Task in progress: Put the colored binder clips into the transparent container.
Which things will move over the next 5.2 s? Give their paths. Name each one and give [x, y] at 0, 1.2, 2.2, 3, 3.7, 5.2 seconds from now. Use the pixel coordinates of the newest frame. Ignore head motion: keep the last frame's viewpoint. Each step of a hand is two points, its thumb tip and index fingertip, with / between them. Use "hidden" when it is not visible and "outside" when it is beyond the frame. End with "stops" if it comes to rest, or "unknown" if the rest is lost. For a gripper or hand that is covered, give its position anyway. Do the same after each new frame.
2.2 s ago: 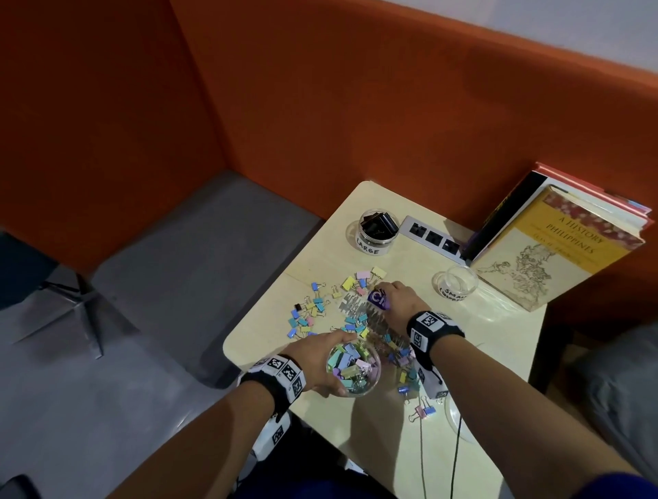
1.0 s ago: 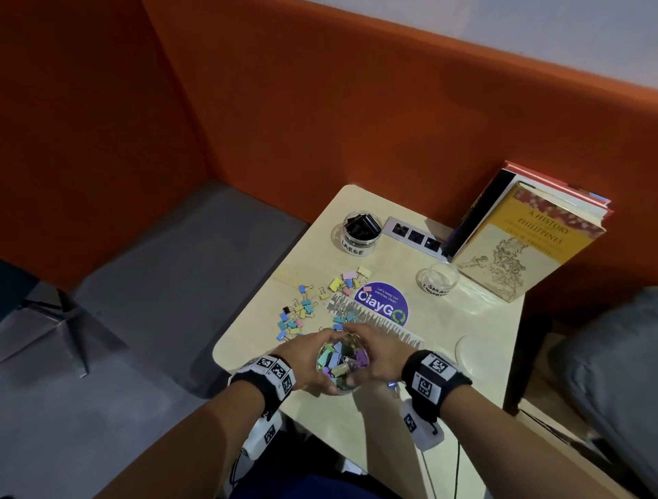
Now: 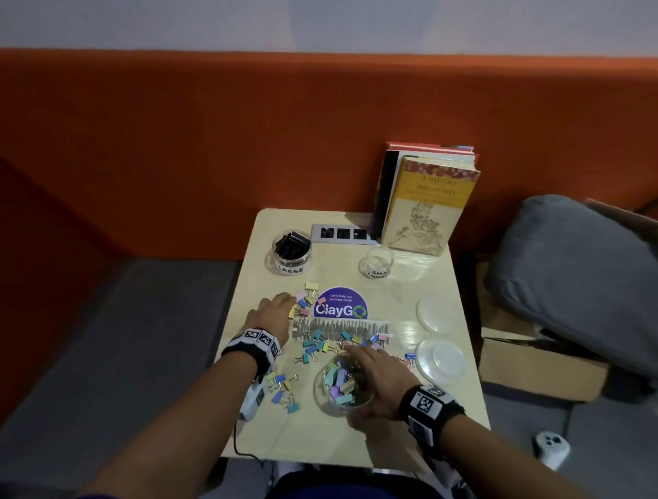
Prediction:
pastel binder clips: [296, 309] [313, 333] hidden hidden hidden hidden
pale pink binder clip: [300, 297] [300, 297] [300, 297] [298, 307] [290, 317] [332, 373]
left hand: [280, 320]/[294, 297] [312, 336]/[318, 326] [325, 342]/[330, 344] [281, 317]/[295, 296] [293, 316]/[286, 311] [342, 379]/[337, 362]

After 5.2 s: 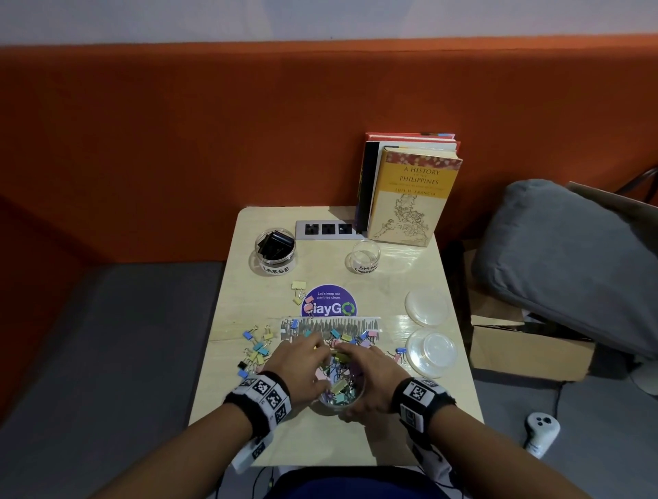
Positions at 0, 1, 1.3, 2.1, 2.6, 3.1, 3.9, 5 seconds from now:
clear container labeled Medium: [338, 381] [337, 377] [337, 378] [339, 383] [347, 383] [341, 382] [319, 384] [341, 302]
yellow binder clip: [298, 285] [281, 303] [275, 308] [335, 376] hidden hidden hidden hidden
left hand: [332, 380]/[326, 362] [280, 314]/[292, 292] [271, 314]/[264, 304] [334, 384]/[338, 362] [345, 385]/[345, 380] [334, 388]/[335, 350] [320, 415]/[318, 337] [329, 319]/[325, 275]
right hand: [341, 419]/[338, 342] [342, 416]/[338, 342] [342, 416]/[338, 341] [341, 420]/[337, 344] [342, 418]/[336, 346] [340, 421]/[336, 344] [361, 388]/[356, 336] [354, 325]/[358, 279]

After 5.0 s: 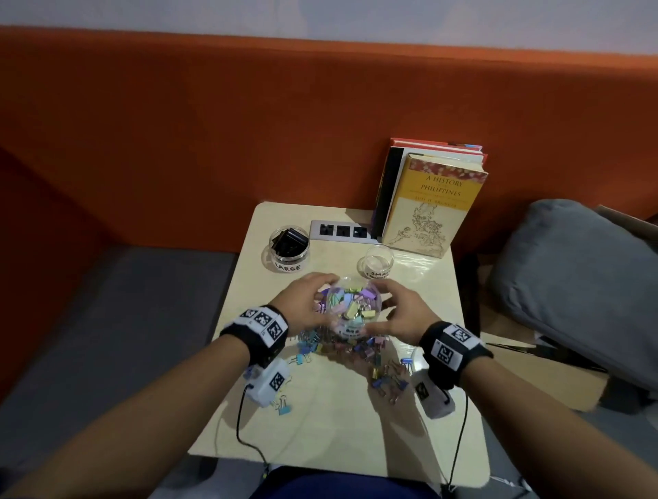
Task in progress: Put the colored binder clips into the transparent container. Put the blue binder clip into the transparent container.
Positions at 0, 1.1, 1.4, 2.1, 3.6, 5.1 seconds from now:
clear container labeled Medium: [351, 307] [336, 268] [333, 266] stops
clear container labeled Small: [377, 263] [377, 263] [377, 263] [377, 263] [331, 355] [317, 392]
left hand: [337, 322]/[337, 277] [310, 274]/[315, 253] [316, 287]/[311, 254] [315, 287]/[312, 247] [336, 374]/[331, 334] [247, 360]/[240, 343]
right hand: [361, 331]/[369, 285] [337, 287]/[355, 250] [338, 283]/[356, 252] [349, 275]/[351, 256] [340, 373]/[332, 335] [321, 418]/[315, 375]

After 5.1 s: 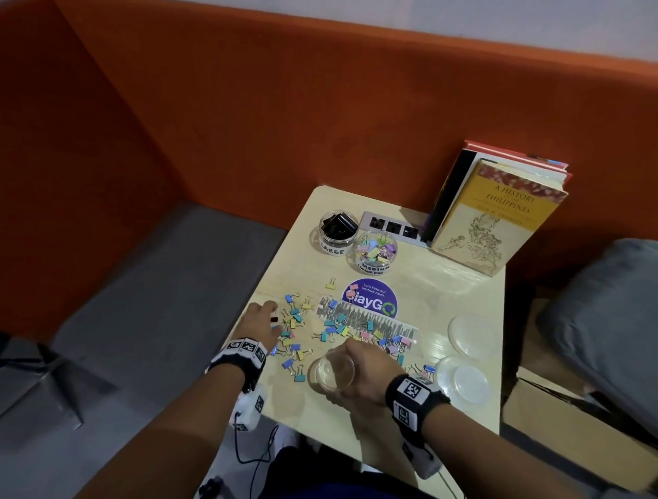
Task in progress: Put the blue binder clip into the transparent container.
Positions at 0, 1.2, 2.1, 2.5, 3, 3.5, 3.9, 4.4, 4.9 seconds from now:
small black binder clip: [273, 320] [335, 370] stops
blue binder clip: hidden hidden [276, 349] [280, 349] [281, 354] [279, 357] [306, 361] [347, 366] [347, 366]
blue binder clip: [288, 363] [288, 363] [288, 363] [288, 363] [288, 363] [288, 363] [290, 367] [293, 370] [296, 374]
left hand: [277, 324]/[274, 307] [305, 328]/[311, 327] [282, 355]/[279, 336] [278, 350]/[282, 334] [275, 354]/[284, 341] [267, 358]/[274, 350] [311, 347]/[315, 345] [292, 368]/[287, 359] [293, 371]/[288, 367]

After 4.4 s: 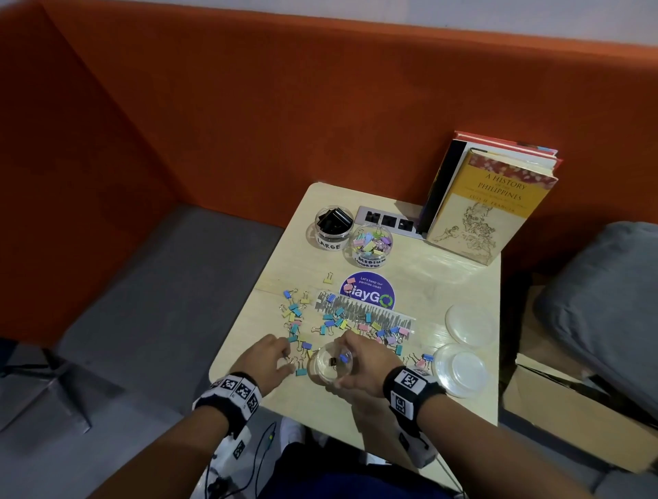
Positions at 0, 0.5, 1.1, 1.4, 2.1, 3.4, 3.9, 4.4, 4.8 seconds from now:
blue binder clip: [293, 367] [296, 368] [331, 370] stops
light blue binder clip: [293, 339] [293, 339] [293, 339] [293, 341] [292, 345] [323, 355] hidden hidden hidden
teal binder clip: hidden hidden hidden hidden hidden hidden [299, 343] [300, 348] [323, 340]
left hand: [292, 362]/[287, 354] [294, 365]/[288, 362] [329, 367]/[328, 356] [296, 345]/[301, 334] [283, 347]/[285, 339] [326, 358]/[327, 343] [291, 351]/[298, 333] [294, 344]/[293, 338] [321, 339]/[318, 334]

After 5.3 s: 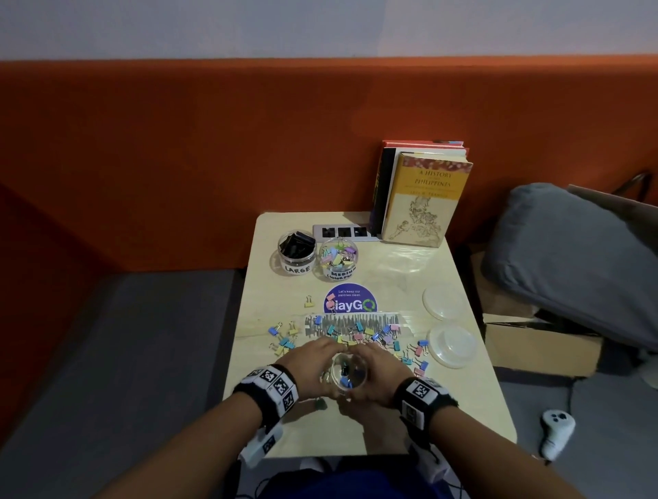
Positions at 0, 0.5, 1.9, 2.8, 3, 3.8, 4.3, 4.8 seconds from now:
clear container labeled Small: [347, 371] [295, 373] [275, 384] stops
left hand: [341, 391]/[349, 345] [302, 395]/[300, 346] [283, 404]/[277, 354] [280, 405]/[275, 369] stops
right hand: [341, 395]/[345, 354] [317, 393]/[311, 355] [340, 383]/[341, 381] [294, 374]/[293, 362] [324, 369]/[323, 364] [287, 380]/[285, 368] [318, 373]/[311, 358] [327, 372]/[327, 366]

